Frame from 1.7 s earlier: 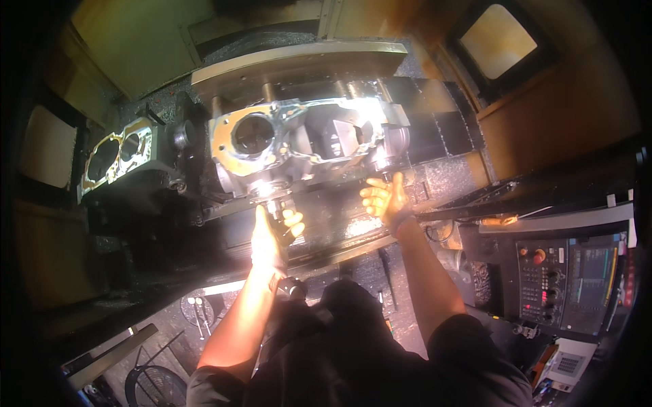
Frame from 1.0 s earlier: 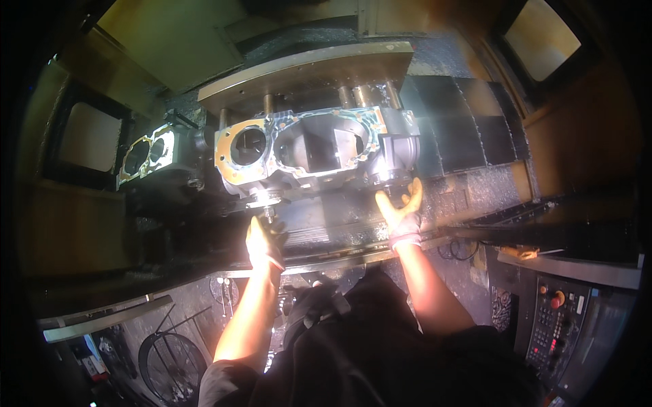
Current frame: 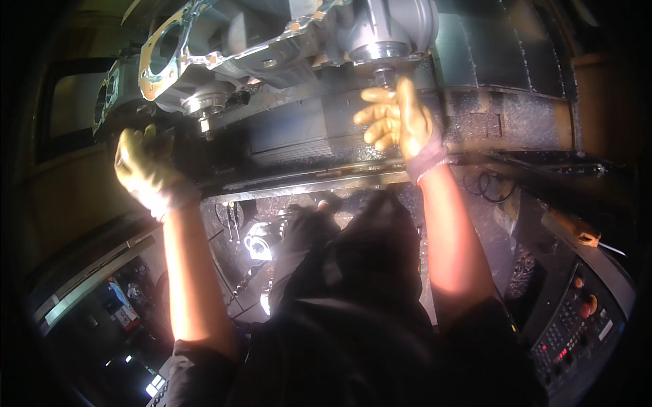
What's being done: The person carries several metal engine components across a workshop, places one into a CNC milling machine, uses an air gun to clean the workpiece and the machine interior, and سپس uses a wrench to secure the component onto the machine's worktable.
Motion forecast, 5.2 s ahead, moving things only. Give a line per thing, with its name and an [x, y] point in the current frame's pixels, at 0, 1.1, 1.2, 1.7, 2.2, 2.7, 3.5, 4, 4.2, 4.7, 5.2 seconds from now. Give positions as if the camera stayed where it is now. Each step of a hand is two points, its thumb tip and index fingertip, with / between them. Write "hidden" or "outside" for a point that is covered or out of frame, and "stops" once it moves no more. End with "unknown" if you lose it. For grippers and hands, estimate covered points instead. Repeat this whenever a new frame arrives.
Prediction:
cast metal engine housing: [285, 41] [285, 41] [285, 41] [285, 41] [285, 41] [285, 41] [285, 41] [271, 45] [272, 37] [270, 50] [288, 59]
round metal clamp washer: [151, 153] [170, 213] [170, 213] [187, 220] [195, 201] hidden hidden hidden hidden hidden hidden
round metal clamp washer: [380, 54] [417, 100] [412, 105] [409, 86] [220, 197] hidden hidden hidden hidden hidden hidden
left hand: [125, 130]/[139, 126] [181, 209]/[177, 197] [183, 209]/[176, 196] [187, 216]/[200, 198] [203, 187]/[226, 171] [201, 131]/[207, 126] [176, 134]/[185, 133] [166, 90]/[185, 79] [170, 80]/[187, 73] [179, 95]/[184, 89] [195, 113]/[180, 112]
right hand: [405, 76]/[368, 99] [380, 95]/[425, 81] [371, 92]/[437, 77] [372, 90]/[431, 37] [225, 210]/[214, 165] [304, 228]/[323, 207] [478, 93]/[468, 94] outside/[412, 26] [425, 3]/[415, 32] [440, 11]/[423, 29] [467, 26]/[458, 30]

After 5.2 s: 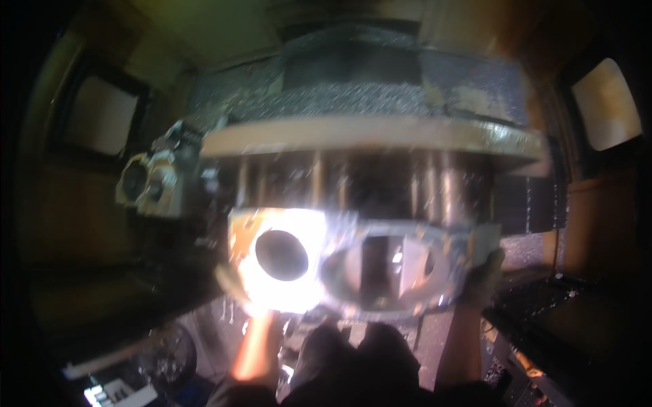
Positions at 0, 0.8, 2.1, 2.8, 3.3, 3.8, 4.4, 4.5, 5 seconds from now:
cast metal engine housing: [359, 265] [356, 249] [351, 245] [337, 294] [349, 307] [347, 242] [352, 290] [350, 282] [343, 238]
left hand: [249, 268]/[228, 255] [210, 251]/[226, 231] [239, 257]/[212, 243] [240, 267]/[209, 257] [253, 277]/[216, 265] [252, 258]/[215, 244] [273, 278]/[227, 265] [267, 277]/[220, 265] [243, 253]/[195, 232]
right hand: [493, 256]/[483, 243] [482, 222]/[469, 219] [500, 231]/[487, 222] [507, 270]/[511, 255] [526, 281]/[525, 272] [510, 228]/[491, 216] [522, 259]/[516, 252] [513, 253]/[506, 247] [472, 215]/[464, 221]

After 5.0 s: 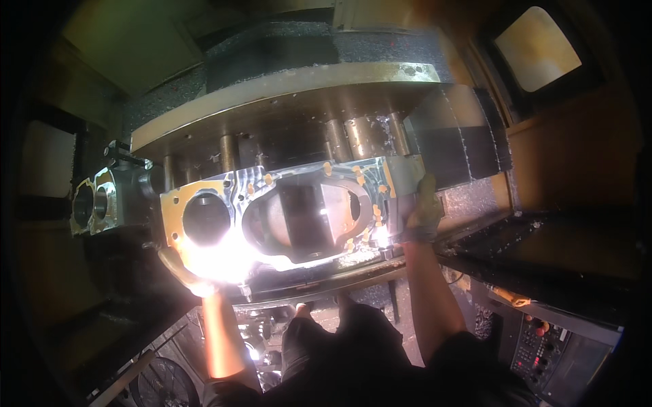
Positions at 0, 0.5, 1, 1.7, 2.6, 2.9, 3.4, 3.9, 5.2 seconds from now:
cast metal engine housing: [290, 219] [290, 203] [289, 212] [305, 287] [351, 314] [359, 295] [338, 265] [322, 260] [308, 250]
orange air gun with long nozzle: [512, 297] [512, 297] [512, 297] [512, 297] [512, 297] [512, 297] [512, 297] [512, 297] [478, 344]
left hand: [205, 253]/[158, 243] [169, 235]/[184, 223] [202, 239]/[166, 239] [196, 331]/[201, 302] [281, 292]/[302, 282] [284, 290]/[307, 284] [282, 266]/[283, 270] [261, 248]/[267, 249] [326, 372]/[320, 358]
right hand: [420, 176]/[414, 182] [430, 166]/[407, 179] [438, 170]/[411, 173] [441, 240]/[433, 228] [394, 348]/[406, 343] [440, 277]/[446, 263] [395, 227]/[400, 230] [373, 229]/[376, 230] [421, 346]/[414, 348]

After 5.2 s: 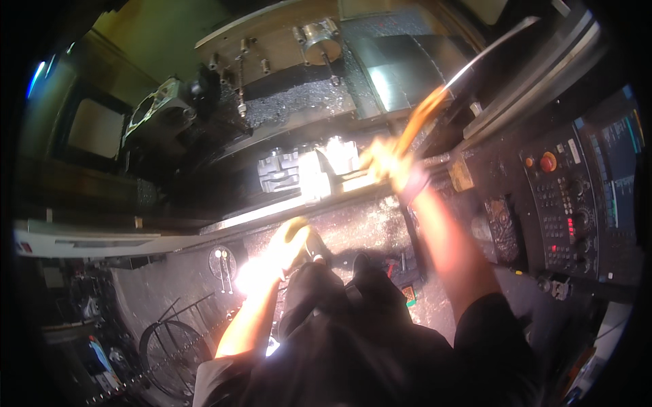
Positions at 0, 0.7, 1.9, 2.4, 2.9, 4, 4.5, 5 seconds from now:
orange air gun with long nozzle: [423, 117] [382, 195] [331, 135] [292, 139] [271, 169] [298, 233] [296, 234] [318, 252]
left hand: [304, 237]/[300, 225] [332, 223]/[328, 222] [293, 353]/[295, 354] [307, 369]/[310, 371] [299, 366]/[303, 366] [296, 372]/[302, 373] [282, 391]/[286, 392] [273, 372]/[276, 372]
right hand: [374, 147]/[373, 160] [375, 202]/[379, 196] [330, 142]/[343, 149] [299, 146]/[307, 151] [279, 174]/[293, 174] [308, 242]/[307, 233] [302, 241]/[310, 236] [319, 257]/[332, 252]

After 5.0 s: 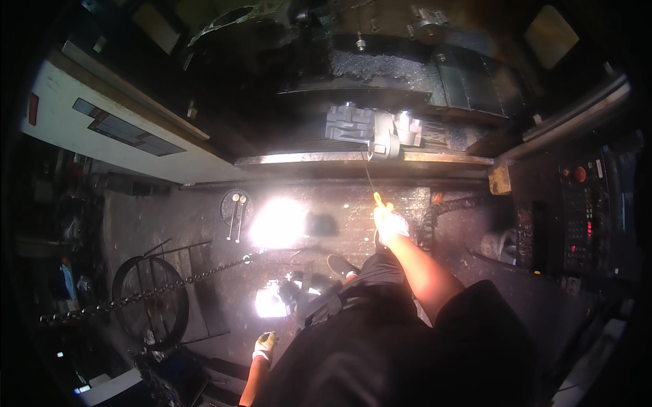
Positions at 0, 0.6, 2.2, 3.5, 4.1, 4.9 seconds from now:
orange air gun with long nozzle: [379, 201] [449, 195] [427, 106] [448, 143] [443, 186] [415, 186]
left hand: [273, 332]/[274, 333] [280, 309]/[278, 309] [312, 328]/[306, 329] [300, 329]/[301, 330] [302, 321]/[302, 322] [274, 345]/[277, 346]
right hand: [379, 207]/[388, 208] [448, 195]/[442, 209] [424, 112]/[429, 121] [442, 142]/[444, 154] [438, 185]/[435, 195] [417, 178]/[403, 189]

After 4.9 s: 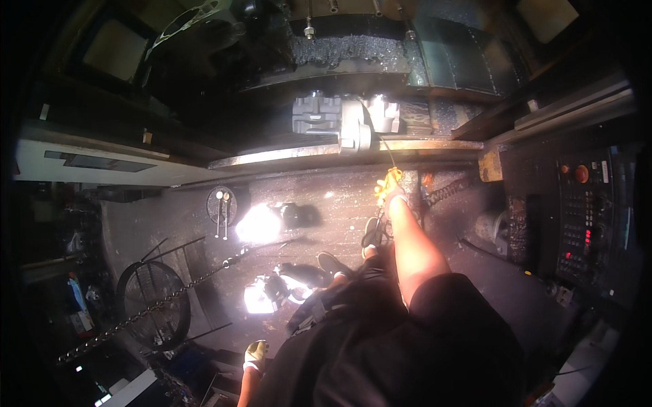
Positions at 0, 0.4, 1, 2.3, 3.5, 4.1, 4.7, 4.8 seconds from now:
orange air gun with long nozzle: [393, 177] [419, 116] [357, 87] [300, 145] [434, 187] [418, 168] [434, 147] [424, 125]
left hand: [261, 343]/[265, 343] [273, 325]/[275, 326] [301, 345]/[301, 345] [288, 340]/[293, 341] [277, 307]/[278, 308] [277, 311]/[273, 312] [285, 312]/[284, 314] [290, 316]/[287, 317]
right hand: [394, 169]/[380, 180] [411, 119]/[416, 132] [356, 93]/[366, 104] [303, 158]/[299, 142] [429, 194]/[426, 201] [415, 171]/[412, 182] [429, 150]/[431, 161] [423, 132]/[427, 144]

